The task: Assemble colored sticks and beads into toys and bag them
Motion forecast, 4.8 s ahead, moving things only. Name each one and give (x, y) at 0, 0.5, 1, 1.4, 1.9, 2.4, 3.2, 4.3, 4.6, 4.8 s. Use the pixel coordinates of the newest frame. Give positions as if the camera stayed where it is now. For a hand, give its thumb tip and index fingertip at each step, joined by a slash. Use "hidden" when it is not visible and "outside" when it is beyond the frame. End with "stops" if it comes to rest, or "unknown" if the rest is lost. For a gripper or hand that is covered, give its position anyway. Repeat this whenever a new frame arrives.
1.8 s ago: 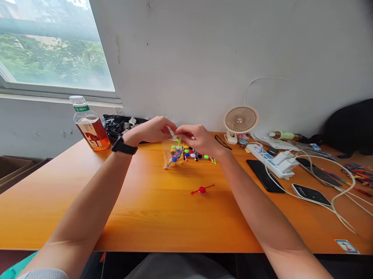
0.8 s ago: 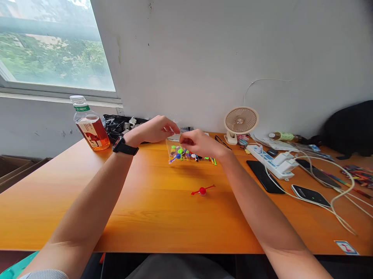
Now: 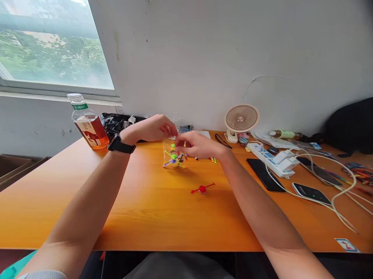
clear plastic bag of toys: (172, 153) (171, 153) (172, 154) (172, 153) (172, 154) (173, 154) (176, 150) (173, 168) (174, 169) (176, 169)
red arrow spinner toy: (202, 188) (202, 188) (202, 189) (179, 140) (179, 136) (179, 150) (185, 149) (179, 163) stops
green arrow spinner toy: (174, 157) (173, 154) (173, 153) (173, 152) (172, 152) (173, 154) (179, 149) (174, 165) stops
left hand: (169, 136)/(176, 140) (162, 137)/(172, 141) (171, 142)/(171, 142) (172, 140)/(177, 137) (167, 136)/(174, 138) (168, 138)/(175, 138) (169, 132)/(175, 137) (175, 149)/(174, 150) stops
right hand: (179, 150)/(180, 151) (195, 188)/(191, 177) (198, 200)/(192, 192) (181, 136)/(181, 134) (179, 132)/(177, 134) (179, 146)/(177, 148) (184, 137)/(181, 139) (179, 156)/(177, 154) (183, 155)/(180, 154) (186, 154)/(182, 154)

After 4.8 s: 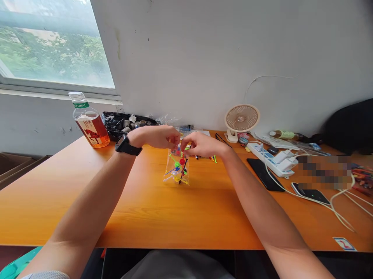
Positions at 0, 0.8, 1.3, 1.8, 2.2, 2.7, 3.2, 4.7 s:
clear plastic bag of toys: (177, 167) (174, 157) (176, 154) (176, 153) (177, 152) (175, 153) (175, 153) (186, 193)
red arrow spinner toy: (182, 161) (181, 154) (183, 152) (183, 150) (184, 149) (182, 151) (181, 152) (193, 186)
green arrow spinner toy: (177, 164) (176, 156) (177, 153) (177, 151) (177, 149) (176, 151) (174, 151) (187, 190)
left hand: (173, 147)/(173, 148) (174, 143)/(173, 143) (174, 138)/(173, 139) (175, 137)/(174, 137) (176, 136)/(174, 137) (174, 137)/(175, 138) (177, 138)/(176, 140) (185, 166)/(183, 170)
right hand: (187, 153)/(183, 153) (187, 149)/(185, 150) (188, 146)/(186, 145) (189, 145)/(188, 143) (189, 142)/(189, 142) (190, 142)/(188, 144) (188, 144)/(186, 139) (196, 168)/(195, 167)

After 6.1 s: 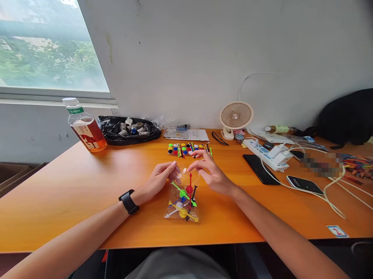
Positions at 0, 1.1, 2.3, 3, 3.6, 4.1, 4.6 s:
clear plastic bag of toys: (182, 198) (170, 210) (171, 205) (169, 208) (173, 203) (171, 207) (170, 210)
red arrow spinner toy: (189, 190) (182, 206) (177, 188) (179, 196) (183, 183) (181, 193) (180, 202)
green arrow spinner toy: (182, 193) (173, 203) (172, 198) (172, 200) (175, 196) (173, 202) (172, 200)
left hand: (178, 163)/(178, 177) (184, 169)/(185, 178) (181, 163)/(184, 173) (183, 168)/(186, 176) (180, 163)/(183, 175) (183, 167)/(185, 178) (184, 168)/(185, 180)
right hand: (196, 167)/(189, 173) (192, 195)/(189, 200) (192, 185)/(191, 185) (192, 199)/(189, 199) (195, 175)/(188, 180) (188, 182)/(189, 181) (186, 191)/(188, 188)

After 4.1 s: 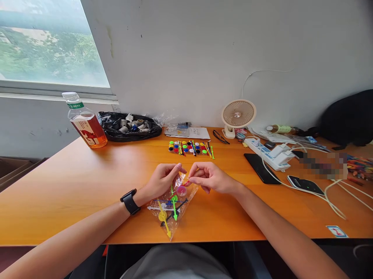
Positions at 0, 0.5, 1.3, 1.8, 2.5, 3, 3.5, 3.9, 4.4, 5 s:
clear plastic bag of toys: (172, 205) (171, 207) (173, 203) (173, 204) (171, 207) (180, 196) (175, 180) (174, 176) (175, 176) (179, 196)
red arrow spinner toy: (182, 191) (181, 200) (179, 198) (179, 199) (175, 208) (183, 196) (178, 184) (175, 176) (177, 176) (186, 195)
green arrow spinner toy: (174, 199) (173, 198) (174, 193) (174, 194) (175, 194) (181, 185) (171, 175) (168, 169) (170, 171) (178, 189)
left hand: (185, 165)/(186, 176) (186, 166)/(186, 178) (180, 162)/(183, 170) (181, 163)/(184, 171) (179, 163)/(184, 169) (192, 193)/(192, 172) (185, 167)/(179, 172) (173, 155)/(173, 163) (168, 150)/(169, 162) (184, 167)/(183, 168)
right hand: (189, 180)/(191, 179) (187, 189)/(189, 186) (187, 190)/(182, 180) (186, 194)/(181, 181) (186, 197)/(183, 190) (191, 173)/(196, 176) (184, 183)/(184, 163) (180, 179)/(183, 186) (182, 177)/(185, 178) (186, 170)/(186, 172)

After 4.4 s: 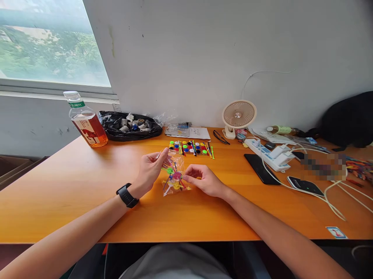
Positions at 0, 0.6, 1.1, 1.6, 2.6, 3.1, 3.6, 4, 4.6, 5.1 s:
clear plastic bag of toys: (175, 175) (180, 195) (184, 190) (184, 189) (181, 190) (182, 195) (183, 186) (183, 190) (180, 193) (162, 161)
red arrow spinner toy: (177, 176) (186, 195) (187, 190) (189, 190) (187, 189) (188, 191) (188, 183) (189, 186) (186, 186) (165, 159)
green arrow spinner toy: (170, 170) (178, 189) (180, 184) (181, 183) (180, 182) (181, 185) (181, 177) (182, 180) (179, 182) (158, 156)
left hand: (169, 150)/(170, 162) (184, 167)/(183, 168) (178, 165)/(179, 163) (178, 166)/(179, 167) (180, 168)/(177, 168) (182, 171)/(180, 172) (177, 165)/(177, 166) (183, 169)/(182, 164) (184, 171)/(183, 173) (158, 148)/(157, 150)
right hand: (182, 177)/(185, 178) (187, 169)/(187, 171) (193, 167)/(190, 165) (196, 165)/(193, 167) (192, 167)/(192, 166) (187, 171)/(189, 174) (197, 166)/(191, 166) (186, 170)/(187, 173) (188, 172)/(189, 173) (191, 167)/(192, 173)

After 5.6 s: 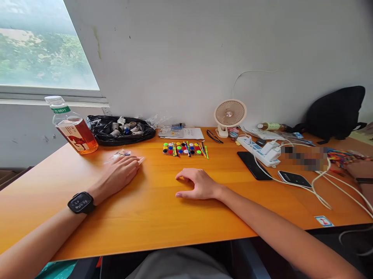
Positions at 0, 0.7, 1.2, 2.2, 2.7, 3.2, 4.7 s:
clear plastic bag of toys: (119, 157) (117, 160) (100, 162) stops
black round bead: (165, 151) (165, 151) (165, 151) (165, 151) (165, 150) (163, 153) (169, 166)
yellow arrow stick: (174, 150) (174, 150) (174, 150) (174, 150) (174, 150) (173, 154) (173, 166)
left hand: (136, 167)/(137, 168) (128, 158)/(124, 157) (131, 160)/(132, 149) (166, 162)/(170, 153) (162, 154)/(170, 151) (163, 154)/(166, 149) (175, 173)/(175, 169)
right hand: (176, 197)/(177, 181) (170, 173)/(171, 165) (169, 173)/(169, 161) (170, 170)/(171, 160) (170, 170)/(171, 161) (173, 170)/(173, 169) (176, 166)/(173, 168)

